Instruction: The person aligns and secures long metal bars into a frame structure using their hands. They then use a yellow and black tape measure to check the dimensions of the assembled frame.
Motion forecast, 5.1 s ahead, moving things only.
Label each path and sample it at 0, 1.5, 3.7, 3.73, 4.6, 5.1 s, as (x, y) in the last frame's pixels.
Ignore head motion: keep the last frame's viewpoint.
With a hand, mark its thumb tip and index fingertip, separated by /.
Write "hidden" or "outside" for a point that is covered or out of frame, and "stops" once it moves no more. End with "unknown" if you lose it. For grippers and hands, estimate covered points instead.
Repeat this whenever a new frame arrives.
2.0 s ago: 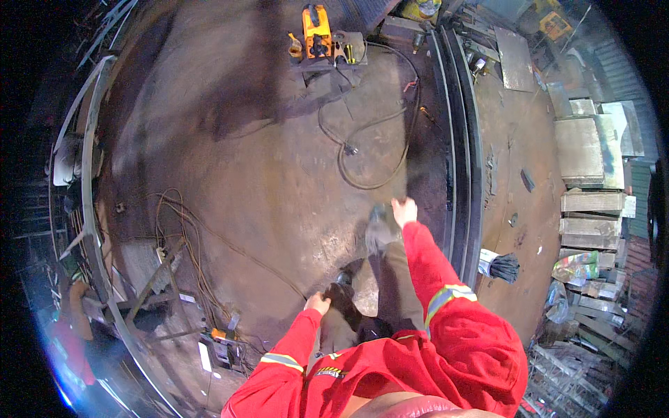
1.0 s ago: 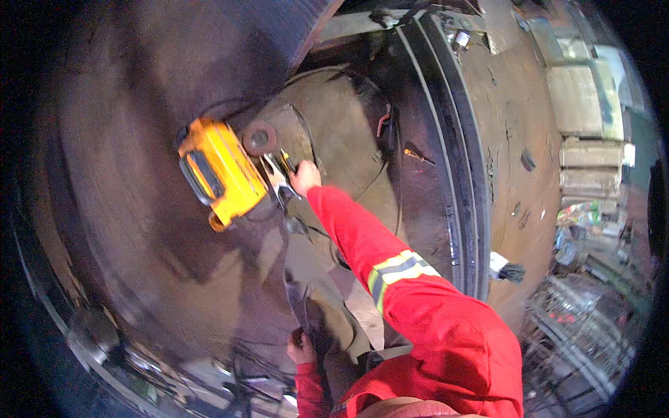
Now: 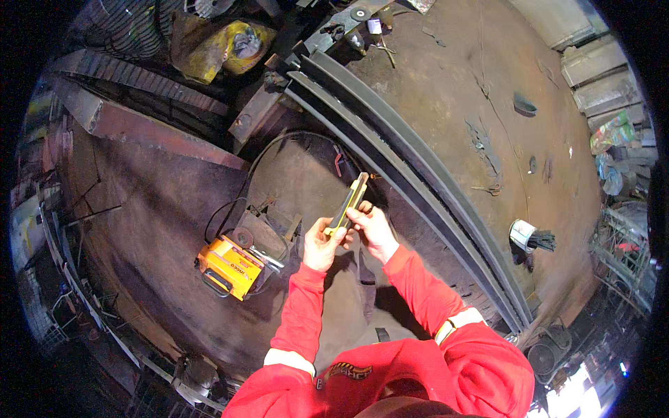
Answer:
yellow and black utility knife: (348, 205) (248, 148) (271, 89) (274, 86) (279, 81) (276, 76)
left hand: (342, 229)/(341, 221) (247, 164)/(249, 164) (283, 94)/(285, 91) (285, 93)/(286, 89) (291, 94)/(294, 87) (292, 92)/(281, 83)
right hand: (349, 211)/(351, 212) (293, 86)/(303, 79) (300, 90)/(302, 74) (300, 90)/(302, 74) (300, 90)/(305, 77) (297, 88)/(294, 76)

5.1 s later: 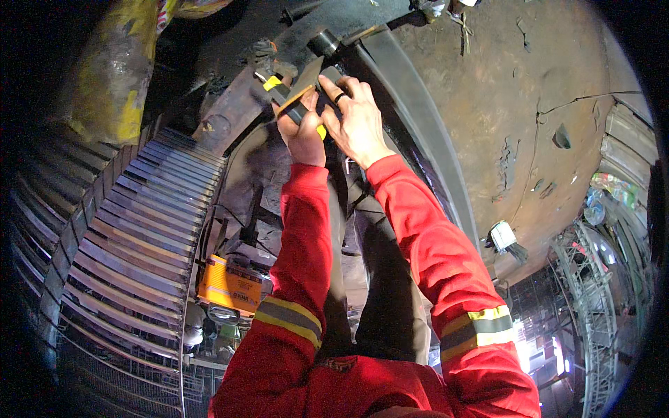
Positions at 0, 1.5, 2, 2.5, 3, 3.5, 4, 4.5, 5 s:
yellow and black utility knife: (292, 102) (294, 174) (289, 180) (352, 146) (384, 44) (376, 43) (378, 40) (370, 36) (366, 37)
left hand: (316, 119)/(290, 81) (302, 190)/(297, 167) (299, 196)/(291, 175) (342, 170)/(352, 113) (375, 59)/(385, 30) (366, 58)/(375, 29) (368, 51)/(375, 30) (358, 51)/(369, 27) (357, 52)/(367, 26)
right hand: (327, 112)/(323, 81) (358, 54)/(364, 61) (393, 40)/(407, 28) (363, 35)/(370, 30) (378, 40)/(377, 31) stops

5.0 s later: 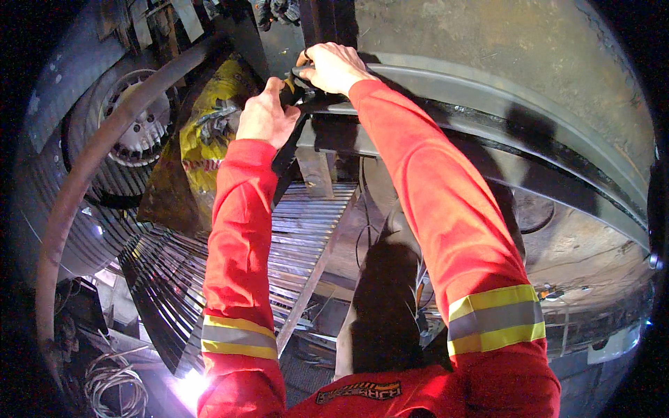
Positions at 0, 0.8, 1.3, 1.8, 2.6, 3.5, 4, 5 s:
yellow and black utility knife: (287, 92) (294, 92) (295, 91) (291, 92) (295, 87) (294, 90) (296, 89) (248, 140)
left hand: (292, 108)/(280, 86) (295, 110)/(284, 88) (295, 112)/(283, 88) (294, 111)/(283, 90) (298, 103)/(287, 80) (299, 103)/(286, 80) (300, 105)/(284, 78) (252, 161)/(243, 133)
right hand: (305, 72)/(302, 64) (303, 75)/(302, 64) (300, 73)/(301, 64) (284, 75)/(295, 67) (282, 73)/(289, 65) (281, 71)/(293, 67) (282, 71)/(293, 66) (295, 61)/(312, 56)

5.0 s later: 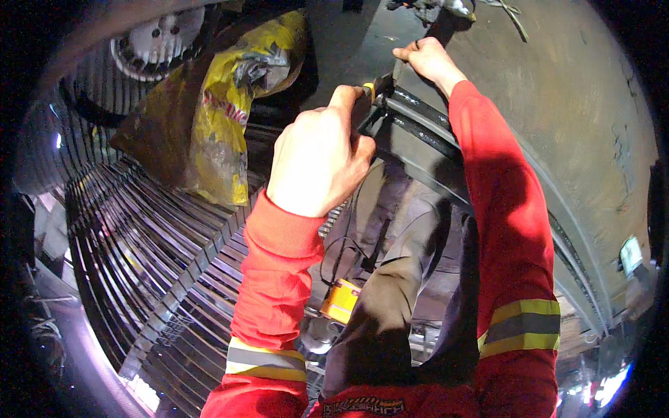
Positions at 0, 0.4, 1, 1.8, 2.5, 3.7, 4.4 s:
yellow and black utility knife: (362, 108) (372, 96) (395, 84) (394, 80) (394, 78) (393, 82) (321, 200)
left hand: (355, 134)/(354, 96) (360, 137)/(360, 106) (384, 94)/(386, 72) (387, 92)/(394, 68) (388, 93)/(389, 67) (388, 90)/(389, 65) (334, 225)/(323, 199)
right hand: (391, 53)/(405, 58) (398, 62)/(403, 63) (379, 59)/(389, 51) (379, 55)/(388, 47) (382, 57)/(385, 51) (380, 43)/(382, 39) (461, 40)/(456, 33)

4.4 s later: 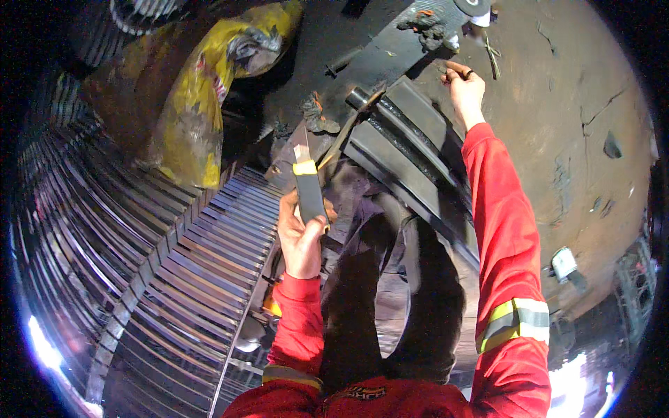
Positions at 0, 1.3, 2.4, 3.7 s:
yellow and black utility knife: (308, 190) (309, 201) (296, 205) (509, 342)
left hand: (322, 216)/(307, 190) (321, 226)/(311, 206) (311, 226)/(300, 205) (503, 345)/(510, 342)
right hand: (447, 70)/(444, 63) (399, 87)/(399, 86) (384, 72)/(384, 70) outside

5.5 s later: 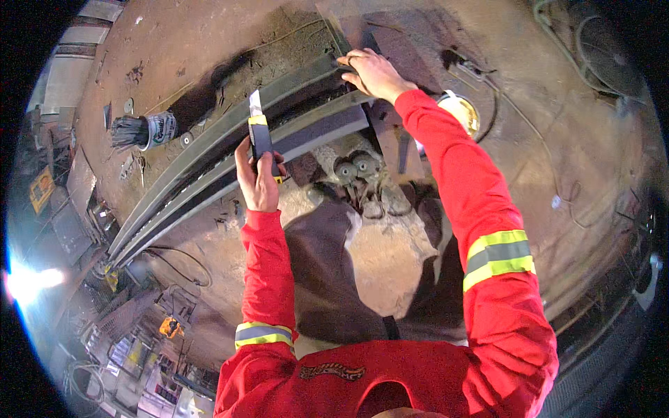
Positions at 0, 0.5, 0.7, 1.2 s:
yellow and black utility knife: (261, 139) (315, 111) (333, 102) (337, 97)
left hand: (267, 153)/(257, 136) (313, 119)/(306, 94) (336, 113)/(330, 87) (341, 105)/(332, 85)
right hand: (345, 75)/(343, 66) (335, 66)/(331, 60) stops

